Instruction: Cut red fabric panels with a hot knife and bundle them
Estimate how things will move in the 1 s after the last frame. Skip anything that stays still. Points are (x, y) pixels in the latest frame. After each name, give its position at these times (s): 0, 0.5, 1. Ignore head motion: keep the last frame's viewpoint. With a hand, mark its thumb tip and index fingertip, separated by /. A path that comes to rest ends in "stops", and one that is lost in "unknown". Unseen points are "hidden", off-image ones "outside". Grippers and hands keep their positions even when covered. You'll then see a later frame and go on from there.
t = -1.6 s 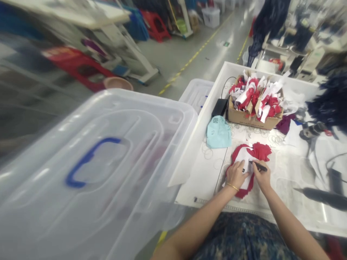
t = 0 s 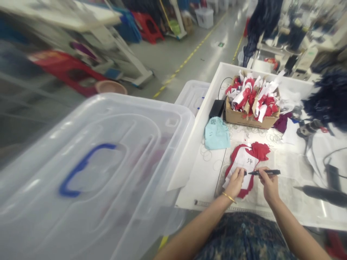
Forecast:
black marker pen: (266, 173) (267, 183) (273, 190)
small black marker cap: (248, 177) (254, 186) (260, 189)
right hand: (258, 169)/(256, 172) (259, 182)/(255, 184) (266, 186)/(258, 190)

